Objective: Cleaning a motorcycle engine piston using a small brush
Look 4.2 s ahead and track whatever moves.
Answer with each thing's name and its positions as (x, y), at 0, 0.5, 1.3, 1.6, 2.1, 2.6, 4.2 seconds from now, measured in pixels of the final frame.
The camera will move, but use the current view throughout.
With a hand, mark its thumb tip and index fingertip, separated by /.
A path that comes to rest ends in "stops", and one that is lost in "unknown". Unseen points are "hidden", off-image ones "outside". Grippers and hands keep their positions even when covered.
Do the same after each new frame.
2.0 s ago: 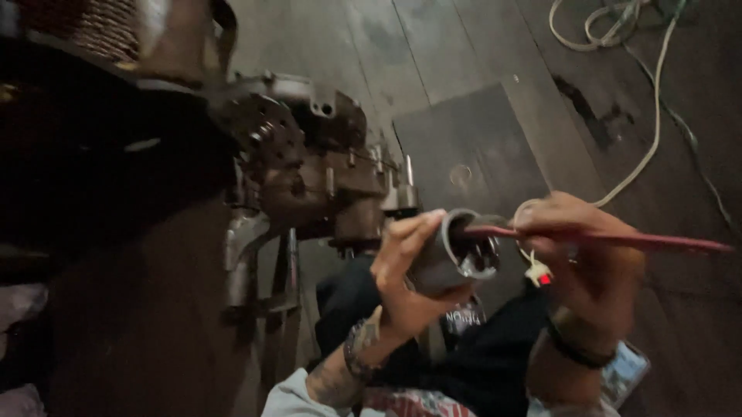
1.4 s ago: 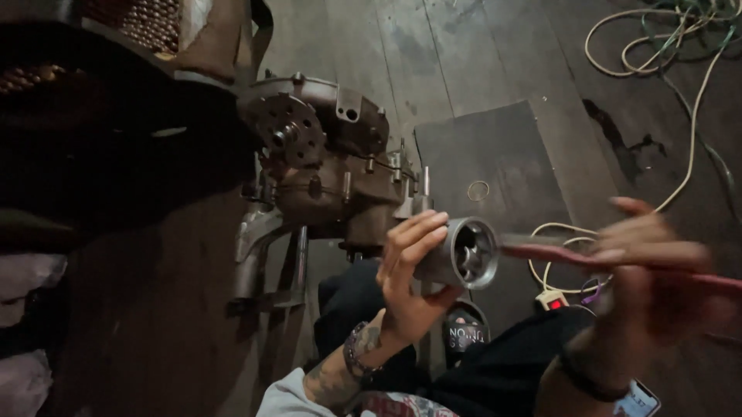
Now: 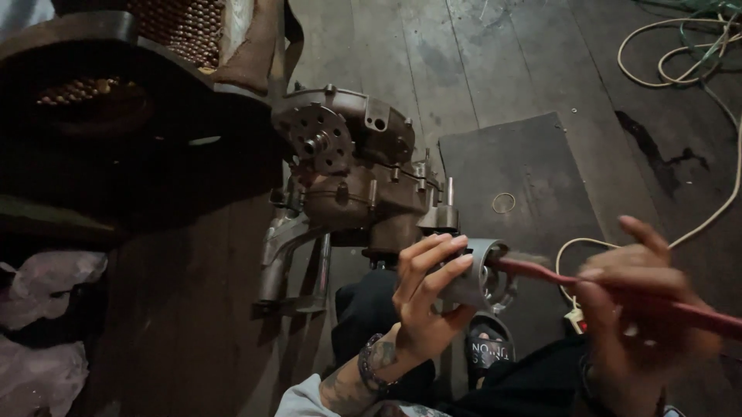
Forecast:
silver metal piston: (479, 276) (476, 276) (458, 275) (462, 277) (466, 278) stops
red-handled small brush: (620, 297) (599, 290) (601, 310) (633, 291) (590, 323) (575, 353) (601, 300)
left hand: (486, 287)/(471, 258) (481, 290)/(464, 257) (475, 296)/(437, 257) (475, 294)/(442, 259) (477, 295)/(454, 269) (473, 306)/(453, 285) (481, 293)/(454, 261)
right hand: (584, 281)/(604, 280) (540, 286)/(552, 279) (592, 305)/(597, 298) (664, 268)/(678, 285) (511, 287)/(527, 286) (503, 314)/(512, 330) (581, 310)/(591, 289)

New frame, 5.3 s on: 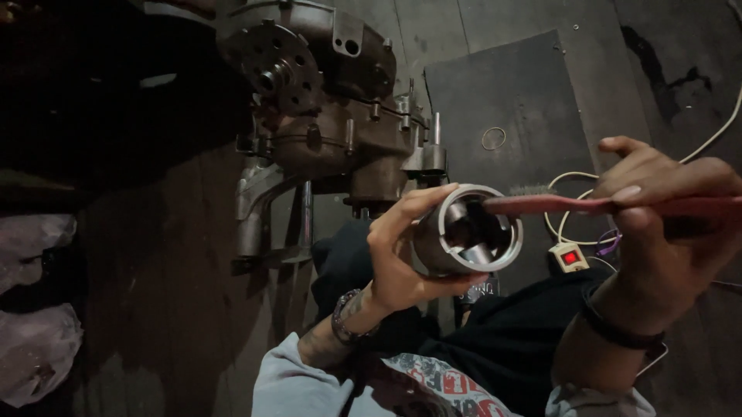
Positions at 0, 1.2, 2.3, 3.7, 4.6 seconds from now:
silver metal piston: (470, 232) (451, 214) (439, 208) (442, 266) (458, 271)
red-handled small brush: (620, 206) (608, 238) (604, 193) (612, 251) (644, 222)
left hand: (480, 277)/(454, 192) (464, 239)/(432, 210) (401, 201)/(465, 183) (462, 315)/(424, 226) (468, 298)/(442, 256)
right hand: (614, 208)/(632, 195) (578, 242)/(575, 234) (671, 209)/(637, 190) (703, 237)/(629, 235) (694, 216)/(673, 196)

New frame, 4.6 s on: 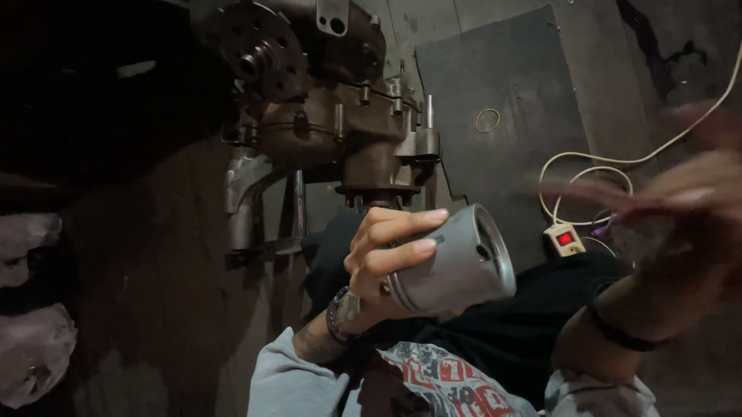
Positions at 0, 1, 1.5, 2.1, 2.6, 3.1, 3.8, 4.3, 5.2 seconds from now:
silver metal piston: (452, 262) (455, 244) (450, 233) (445, 250) (443, 244) (452, 239) (455, 237) (437, 231) (456, 231)
red-handled small brush: (643, 204) (641, 230) (620, 254) (655, 226) (622, 279) (594, 229) (623, 250) (619, 234) (694, 236)
left hand: (462, 289)/(434, 247) (462, 255)/(446, 252) (438, 283)/(436, 194) (405, 240)/(457, 218) (408, 237)/(454, 216) (418, 231)/(460, 212) (447, 266)/(448, 195) (441, 271)/(426, 189) (451, 271)/(436, 171)
right hand: (695, 197)/(674, 176) (687, 214)/(639, 226) (575, 264)/(561, 250) (698, 273)/(672, 229) (649, 292)/(607, 273) (550, 244)/(556, 226) (567, 262)/(554, 246) (609, 214)/(590, 229) outside

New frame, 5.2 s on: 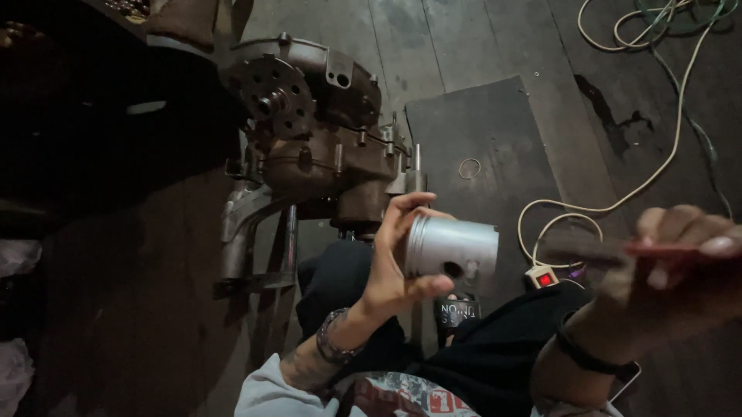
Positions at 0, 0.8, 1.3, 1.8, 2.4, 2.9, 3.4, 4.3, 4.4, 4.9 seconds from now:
silver metal piston: (452, 251) (446, 250) (438, 248) (438, 246) (435, 243) (439, 238) (437, 239) (446, 247) stops
red-handled small brush: (649, 251) (493, 252) (515, 242) (514, 244) (522, 227) (502, 253) (493, 265) (496, 264) (527, 235) (509, 259)
left hand: (449, 286)/(432, 200) (413, 226)/(456, 228) (417, 218)/(453, 229) (418, 220)/(452, 224) (425, 231)/(442, 213) (431, 232)/(439, 199) (430, 234)/(436, 200) (454, 256)/(444, 212) (456, 258)/(445, 212) (463, 266)/(452, 213)
right hand: (693, 271)/(703, 247) (502, 263)/(490, 242) (501, 246)/(505, 252) (495, 252)/(500, 253) (513, 233)/(512, 230) (479, 259)/(501, 253) (473, 267)/(503, 261) (471, 271)/(499, 254) (488, 251)/(519, 238) (486, 262)/(512, 249)

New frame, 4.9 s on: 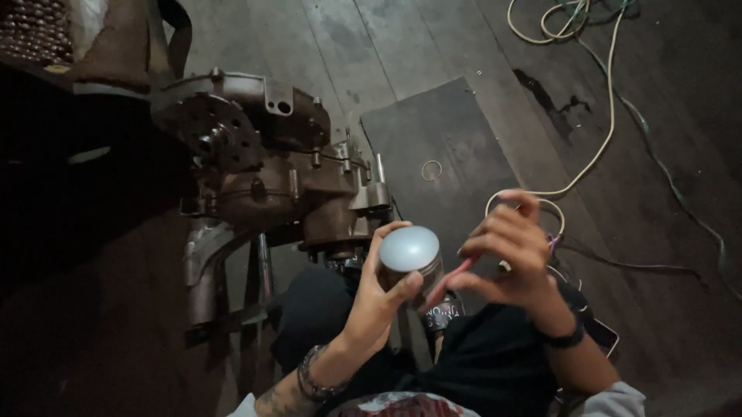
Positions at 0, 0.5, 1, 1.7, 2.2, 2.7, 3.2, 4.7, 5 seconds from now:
silver metal piston: (412, 261) (410, 261) (415, 262) (436, 286) (435, 291) (432, 292) (437, 293) (421, 285) (421, 287)
red-handled small brush: (467, 264) (474, 250) (499, 221) (497, 229) (471, 271) (469, 270) (489, 236) (500, 252) (502, 257)
left hand: (423, 280)/(408, 227) (420, 276)/(408, 224) (427, 285)/(415, 226) (457, 315)/(439, 254) (455, 319)/(447, 258) (451, 306)/(439, 260) (448, 310)/(443, 260) (451, 314)/(430, 248) (451, 314)/(430, 249)
right hand: (446, 270)/(469, 253) (453, 258)/(473, 240) (468, 233)/(488, 225) (485, 239)/(493, 234) (454, 264)/(473, 263) (464, 251)/(479, 251) (475, 234)/(489, 236) (485, 252)/(495, 257) (476, 263)/(496, 265)

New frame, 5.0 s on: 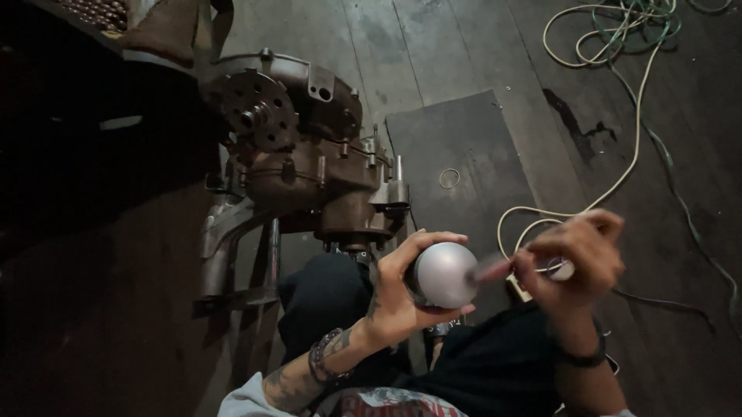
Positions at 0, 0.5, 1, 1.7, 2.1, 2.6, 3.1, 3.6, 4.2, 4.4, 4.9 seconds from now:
silver metal piston: (444, 276) (446, 280) (463, 302) (460, 345) (520, 304) (480, 298) (477, 302) (482, 307) (501, 316) (508, 315) (508, 316)
red-handled small brush: (526, 257) (486, 302) (658, 300) (593, 317) (558, 326) (566, 323) (562, 321) (561, 326) (576, 335) (553, 351) (584, 346)
left hand: (471, 306)/(458, 239) (469, 312)/(458, 245) (467, 326)/(489, 275) (461, 322)/(496, 324) (528, 310)/(533, 274) (487, 264)/(500, 275) (485, 275)/(504, 273) (482, 284)/(501, 275) (509, 307)/(507, 285) (513, 325)/(513, 286) (511, 314)/(516, 282)
right hand: (499, 260)/(519, 264) (475, 289)/(491, 288) (650, 291)/(643, 286) (540, 361)/(556, 362) (553, 326)/(559, 319) (560, 307)/(552, 314) (523, 300)/(542, 316) (537, 312)/(548, 324) (539, 332)/(550, 341) (527, 345)/(532, 355) (560, 341)/(562, 348)

